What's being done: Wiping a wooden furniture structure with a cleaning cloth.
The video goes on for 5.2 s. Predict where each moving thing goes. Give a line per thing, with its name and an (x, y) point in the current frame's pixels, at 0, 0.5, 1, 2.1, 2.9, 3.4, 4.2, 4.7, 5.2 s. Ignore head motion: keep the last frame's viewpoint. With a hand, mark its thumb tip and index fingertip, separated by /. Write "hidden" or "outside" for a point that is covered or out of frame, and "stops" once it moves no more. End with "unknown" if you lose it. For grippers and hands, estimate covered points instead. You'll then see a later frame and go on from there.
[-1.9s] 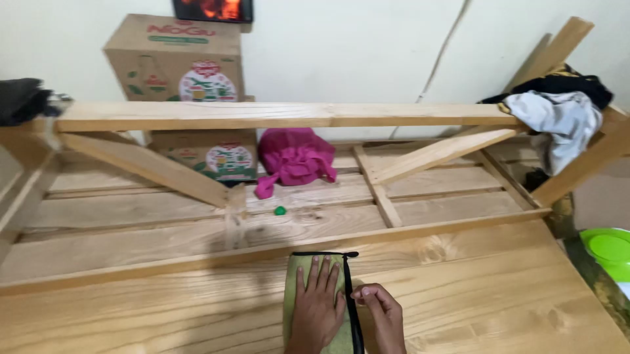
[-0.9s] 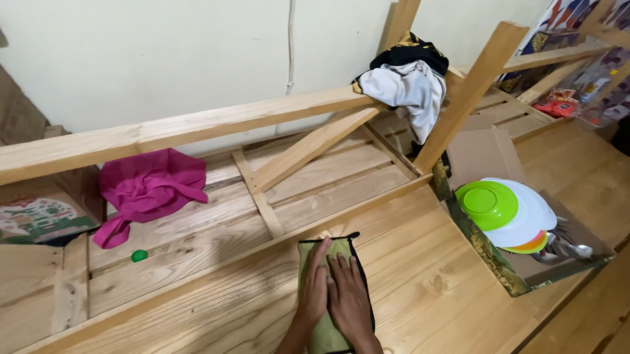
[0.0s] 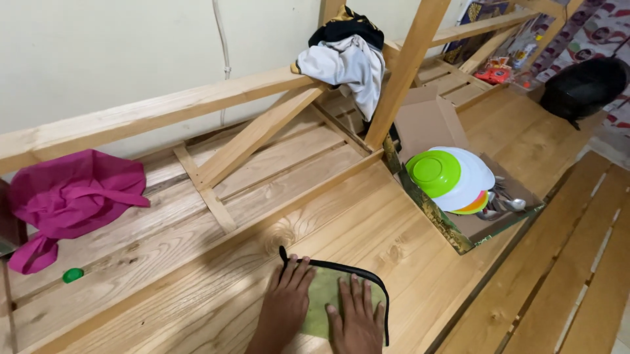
green cleaning cloth with black trim: (330, 300) (336, 254) (316, 314) (265, 312) outside outside outside outside outside
left hand: (307, 293)/(311, 268) (329, 253)/(318, 227) (304, 316)/(288, 283) (251, 321)/(232, 289) outside outside outside outside outside
right hand: (330, 304)/(344, 276) (344, 250)/(362, 229) (322, 307)/(341, 276) (272, 304)/(288, 271) outside/(118, 331) outside outside outside outside

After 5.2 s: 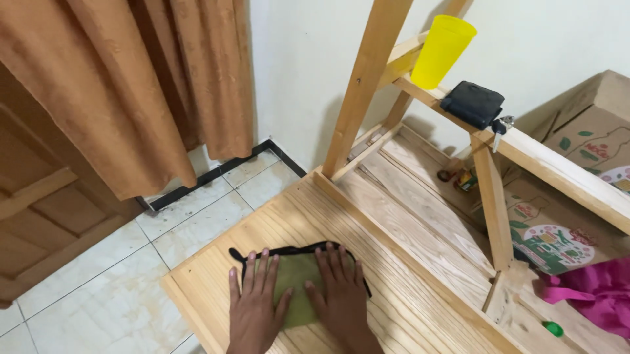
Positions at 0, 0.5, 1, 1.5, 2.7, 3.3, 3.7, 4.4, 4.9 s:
green cleaning cloth with black trim: (300, 286) (303, 253) (294, 225) (288, 220) (290, 260) (316, 283) (364, 299) (425, 338) outside
left hand: (290, 290)/(273, 255) (293, 255)/(277, 226) (287, 224)/(279, 197) (282, 218)/(270, 194) (287, 258)/(273, 231) (313, 281)/(301, 249) (362, 295)/(354, 261) (426, 335)/(425, 299) outside/(469, 331)
right hand: (308, 283)/(320, 251) (310, 250)/(324, 222) (300, 225)/(313, 201) (293, 217)/(303, 193) (294, 255)/(305, 227) (320, 281)/(333, 252) (370, 301)/(383, 273) (429, 348)/(445, 322) outside

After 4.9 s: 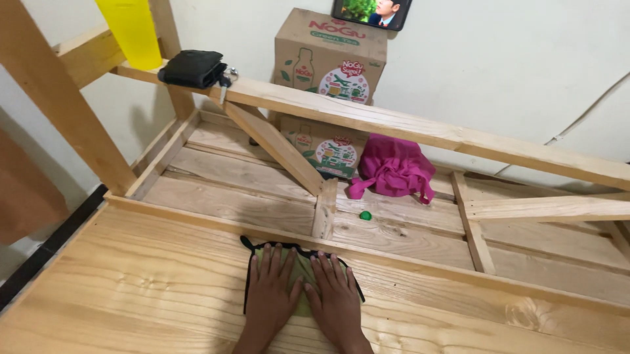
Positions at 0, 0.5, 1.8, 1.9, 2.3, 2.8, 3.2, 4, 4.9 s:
green cleaning cloth with black trim: (302, 280) (341, 290) (526, 349) outside outside outside (526, 328) (389, 302) (233, 278)
left hand: (301, 278)/(293, 247) (341, 288)/(334, 257) (528, 346)/(521, 311) outside/(541, 328) outside outside/(586, 332) (523, 332)/(523, 302) (387, 304)/(381, 273) (226, 276)/(217, 249)
right hand: (308, 287)/(315, 260) (347, 293)/(359, 267) (529, 350)/(558, 336) outside outside outside (525, 319)/(549, 305) (389, 293)/(412, 276) (236, 277)/(247, 250)

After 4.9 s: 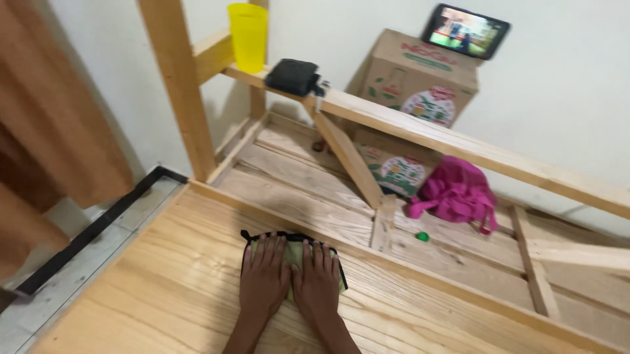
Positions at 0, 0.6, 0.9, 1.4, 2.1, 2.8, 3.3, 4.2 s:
green cleaning cloth with black trim: (292, 266) (198, 257) (185, 265) (224, 283) (343, 292) (460, 351) outside outside
left hand: (287, 263)/(281, 237) (191, 258)/(175, 233) (176, 265)/(159, 241) (215, 282)/(200, 253) (337, 287)/(332, 257) (454, 346)/(457, 314) outside outside/(495, 332)
right hand: (295, 266)/(307, 243) (202, 250)/(210, 223) (190, 261)/(196, 232) (230, 280)/(240, 249) (349, 293)/(364, 267) outside/(492, 338) outside outside

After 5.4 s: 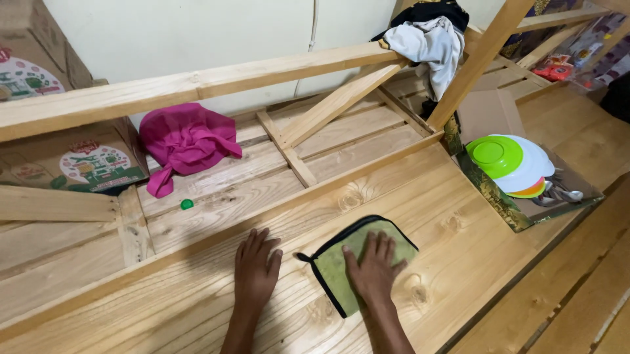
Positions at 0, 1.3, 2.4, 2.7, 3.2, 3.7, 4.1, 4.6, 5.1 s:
green cleaning cloth with black trim: (361, 264) (347, 261) (320, 264) (287, 299) (286, 281) (272, 283) (280, 290) (260, 308) (240, 324)
left hand: (279, 252)/(277, 242) (280, 252)/(278, 237) (237, 269)/(239, 264) (226, 263)/(231, 257) (228, 262)/(233, 258) (223, 266)/(224, 261) (208, 309)/(205, 293) (166, 316)/(167, 307) (148, 316)/(154, 306)
right hand: (348, 248)/(372, 231) (324, 246)/(333, 228) (298, 255)/(305, 229) (260, 302)/(262, 278) (260, 281)/(260, 250) (243, 288)/(241, 255) (256, 285)/(258, 260) (233, 306)/(234, 281) (218, 329)/(213, 306)

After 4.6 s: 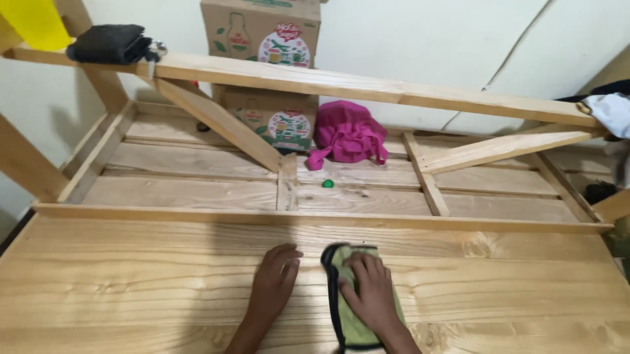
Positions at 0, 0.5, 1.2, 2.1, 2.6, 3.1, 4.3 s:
green cleaning cloth with black trim: (363, 297) (346, 300) (349, 279) (334, 279) (297, 284) (267, 291) (214, 296)
left hand: (296, 262)/(297, 255) (286, 254)/(290, 249) (287, 254)/(290, 250) (342, 294)/(341, 270) (326, 277)/(316, 249) (301, 281)/(290, 255) (244, 276)/(242, 248)
right hand: (342, 283)/(347, 263) (326, 295)/(328, 273) (328, 270)/(330, 245) (383, 244)/(378, 239) (373, 242)/(366, 241) (351, 251)/(347, 254) (302, 236)/(294, 238)

